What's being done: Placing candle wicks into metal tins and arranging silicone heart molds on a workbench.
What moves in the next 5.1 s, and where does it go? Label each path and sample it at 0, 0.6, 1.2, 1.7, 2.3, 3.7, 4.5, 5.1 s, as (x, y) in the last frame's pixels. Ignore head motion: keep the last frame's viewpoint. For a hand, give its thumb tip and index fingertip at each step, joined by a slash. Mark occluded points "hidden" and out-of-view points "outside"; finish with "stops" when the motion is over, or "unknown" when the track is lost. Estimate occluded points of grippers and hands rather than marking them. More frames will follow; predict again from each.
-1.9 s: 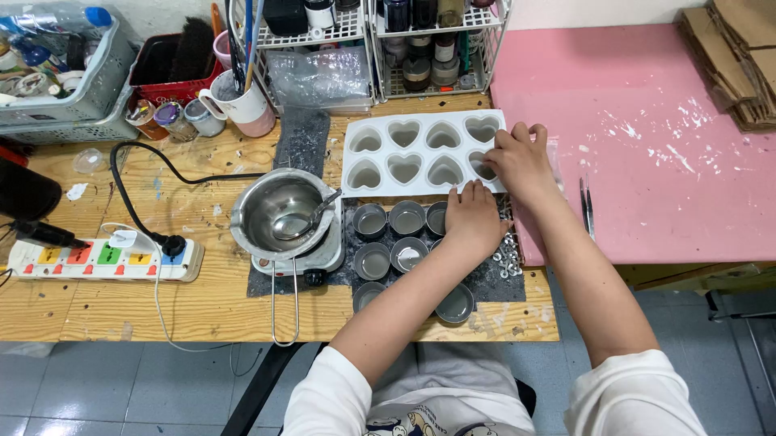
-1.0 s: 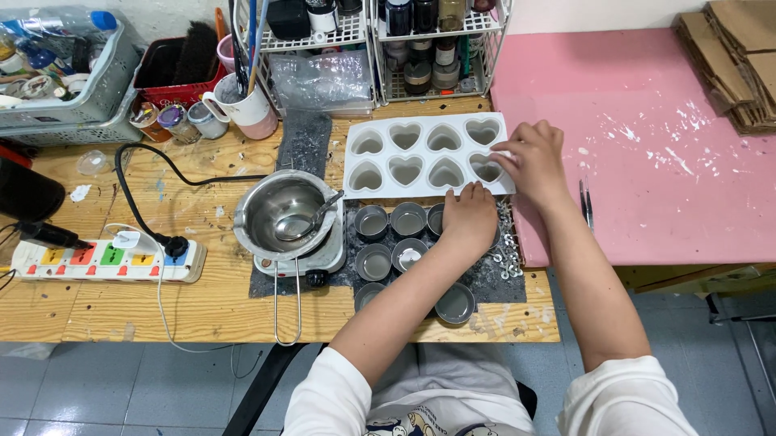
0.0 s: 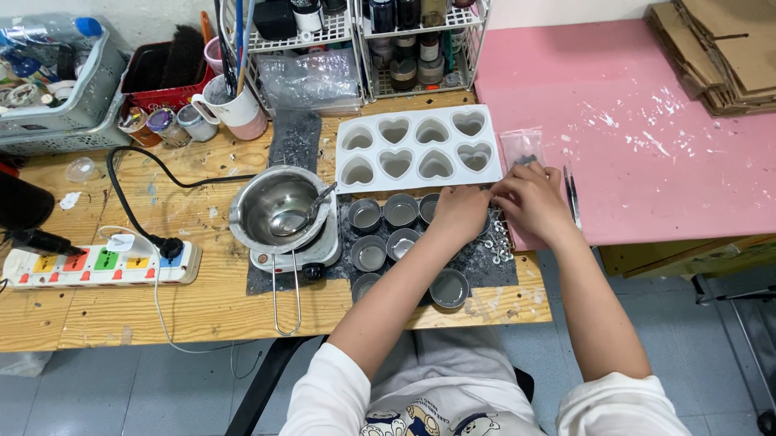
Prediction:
short candle wick with metal tab: (491, 196) (501, 192) (491, 204) (451, 235) (449, 244) (450, 234) (454, 178) (439, 162)
left hand: (478, 206)/(482, 204) (489, 211)/(491, 199) (486, 211)/(482, 203) (446, 248)/(441, 236) (443, 252)/(440, 241) (445, 247)/(440, 235) (438, 222)/(420, 196) (431, 223)/(410, 194)
right hand: (495, 203)/(495, 197) (510, 197)/(508, 189) (504, 209)/(509, 200) (463, 242)/(475, 232) (461, 253)/(462, 243) (466, 238)/(466, 229) (465, 177)/(468, 169) (445, 166)/(443, 159)

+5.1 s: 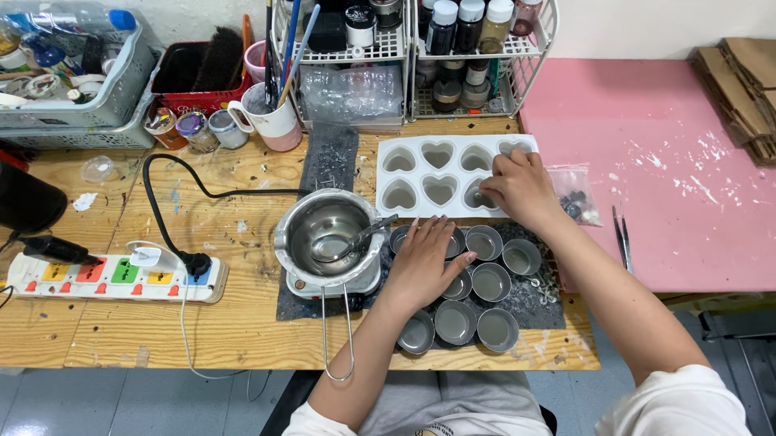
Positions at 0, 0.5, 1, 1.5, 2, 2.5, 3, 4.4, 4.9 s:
short candle wick with metal tab: hidden hidden hidden hidden hidden hidden (534, 224) (508, 341) (515, 309)
left hand: (473, 257)/(449, 222) (471, 252)/(448, 219) (471, 251)/(449, 219) (480, 261)/(468, 225) (488, 272)/(485, 239) (515, 304)/(511, 267) (520, 287)/(517, 263) (501, 347)/(498, 334) (505, 317)/(500, 305)
right hand: (484, 195)/(483, 188) (482, 195)/(482, 190) (482, 196)/(483, 189) (549, 220)/(552, 210) (545, 235)/(550, 228) (537, 233)/(537, 225) (537, 229)/(541, 223) (511, 343)/(514, 330) (521, 314)/(527, 301)

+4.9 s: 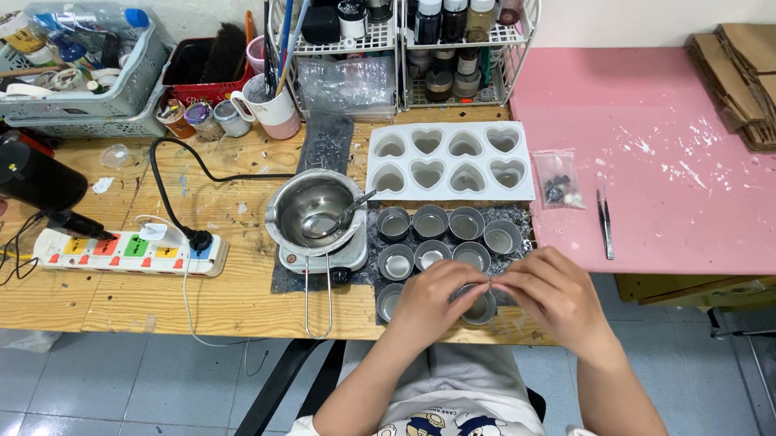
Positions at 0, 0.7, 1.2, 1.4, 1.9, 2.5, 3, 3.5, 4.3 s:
short candle wick with metal tab: (491, 282) (484, 228) (430, 175) stops
left hand: (485, 292)/(481, 281) (481, 245)/(473, 221) (465, 230)/(431, 202) (465, 226)/(432, 200) (465, 226)/(432, 201) (465, 226)/(432, 202) (466, 229)/(433, 203) (483, 242)/(487, 221) (509, 276)/(511, 261)
right hand: (499, 288)/(503, 275) (496, 238)/(493, 226) (436, 179)/(435, 175) (433, 178)/(433, 176) (429, 180)/(429, 177) (433, 181)/(429, 177) (436, 180)/(433, 175) (541, 212)/(540, 201) (532, 280)/(527, 267)

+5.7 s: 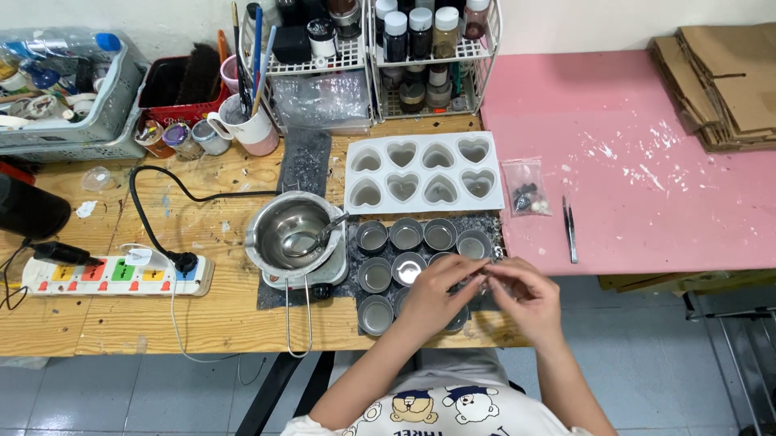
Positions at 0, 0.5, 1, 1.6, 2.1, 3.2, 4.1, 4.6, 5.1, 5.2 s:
short candle wick with metal tab: (485, 269) (445, 279) (440, 282) (452, 262) (454, 259) (493, 180) (472, 155) (473, 155) (473, 149) (475, 142)
left hand: (481, 283)/(485, 260) (440, 283)/(443, 264) (434, 276)/(440, 259) (441, 268)/(443, 253) (445, 269)/(447, 255) (441, 273)/(428, 234) (454, 254)/(425, 222) (457, 252)/(427, 219) (459, 179)/(457, 173) (455, 164)/(457, 160)
right hand: (491, 281)/(490, 268) (454, 286)/(453, 276) (451, 283)/(447, 270) (462, 268)/(464, 260) (465, 267)/(465, 254) (494, 188)/(502, 185) (478, 156)/(478, 155) (479, 154)/(478, 154) (477, 151)/(479, 144) (480, 146)/(482, 139)

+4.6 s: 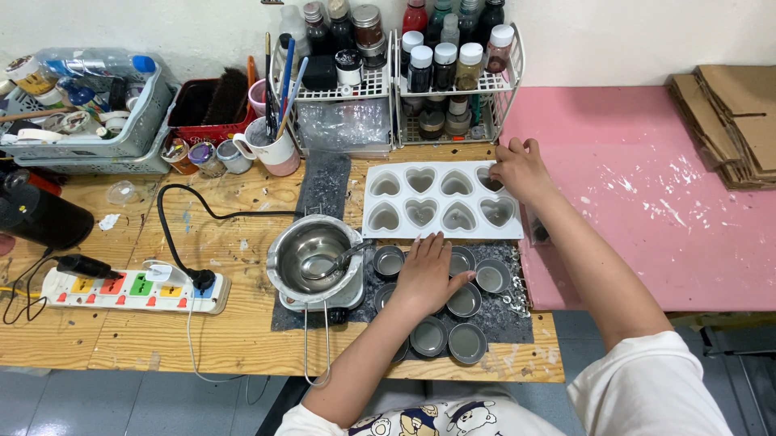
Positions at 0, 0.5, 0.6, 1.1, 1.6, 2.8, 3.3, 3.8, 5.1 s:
left hand: (474, 275)/(444, 240) (476, 202)/(475, 196) (472, 186)/(474, 182) (476, 185)/(484, 175) (479, 186)/(484, 172) (480, 196)/(491, 171) (483, 227)/(490, 190) (480, 229)/(488, 194) (462, 232)/(467, 213)
right hand: (496, 178)/(495, 177) (495, 175)/(496, 168) (498, 170)/(500, 163) (505, 182)/(495, 173) (502, 186)/(494, 177) (525, 210)/(509, 197) (513, 238)/(498, 216) (510, 233)/(498, 206) (511, 235)/(498, 212)

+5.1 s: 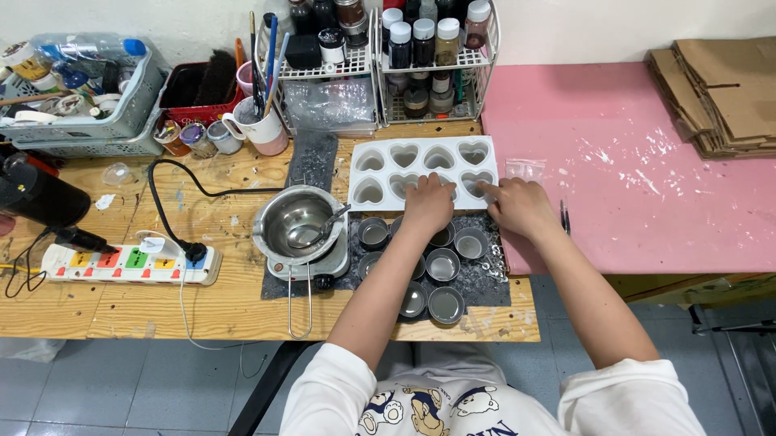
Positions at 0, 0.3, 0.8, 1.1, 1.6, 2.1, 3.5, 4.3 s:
short candle wick with metal tab: hidden hidden hidden hidden hidden hidden (499, 216) (498, 272)
left hand: (447, 205)/(452, 186) (450, 206)/(453, 188) (452, 207)/(454, 188) (451, 207)/(453, 189) (466, 217)/(476, 202) (485, 214)/(484, 213) (495, 224)/(491, 215) (446, 268)/(451, 258)
right hand: (493, 204)/(481, 184) (492, 199)/(479, 178) (492, 200)/(481, 178) (495, 198)/(483, 177) (523, 211)/(517, 191) (515, 229)/(508, 212) (504, 227)/(504, 215) (505, 285)/(508, 271)

